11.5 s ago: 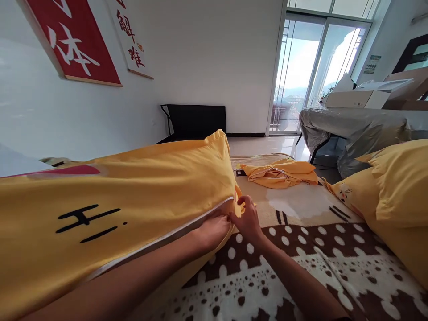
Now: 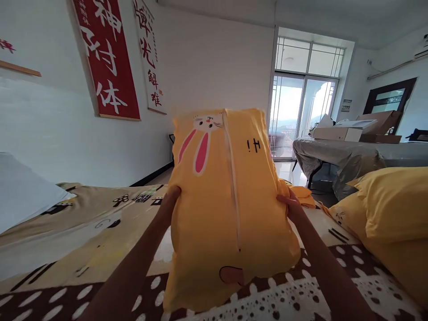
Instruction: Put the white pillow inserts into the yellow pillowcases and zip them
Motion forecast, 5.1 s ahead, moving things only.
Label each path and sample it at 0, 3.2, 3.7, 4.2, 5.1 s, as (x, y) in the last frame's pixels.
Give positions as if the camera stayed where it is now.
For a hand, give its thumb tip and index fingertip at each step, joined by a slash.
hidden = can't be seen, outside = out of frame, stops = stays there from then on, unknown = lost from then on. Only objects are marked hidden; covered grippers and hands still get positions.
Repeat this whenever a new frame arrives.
yellow rabbit-print pillowcase: (231, 205) (192, 185) (194, 257) (198, 253) (204, 258)
white pillow insert: hidden (210, 191) (197, 230) (225, 227) (227, 238)
right hand: (277, 194)/(276, 186) (321, 108)/(319, 125) (277, 218)/(282, 226) (270, 218)/(269, 225) (288, 243)/(282, 248)

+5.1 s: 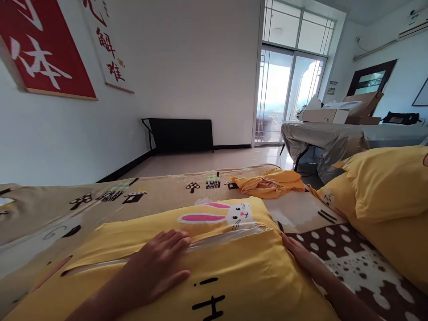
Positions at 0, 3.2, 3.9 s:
yellow rabbit-print pillowcase: (187, 267) (162, 243) (185, 230)
left hand: (188, 269)/(195, 247) (240, 242)/(236, 220) (244, 220)/(245, 211)
right hand: (282, 234)/(275, 238) (238, 211)/(234, 210) (233, 217)/(226, 213)

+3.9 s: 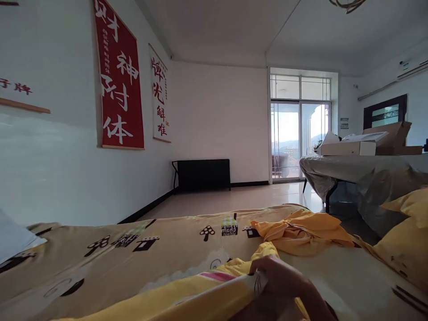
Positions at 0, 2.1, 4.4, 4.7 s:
yellow rabbit-print pillowcase: (197, 299) (181, 318) outside outside
left hand: (277, 292)/(277, 275) (270, 286)/(281, 276) (261, 268)/(262, 254) (265, 275)/(278, 265)
right hand: (261, 282)/(251, 273) (268, 252)/(259, 244) (274, 253)/(264, 248) (274, 251)/(265, 242)

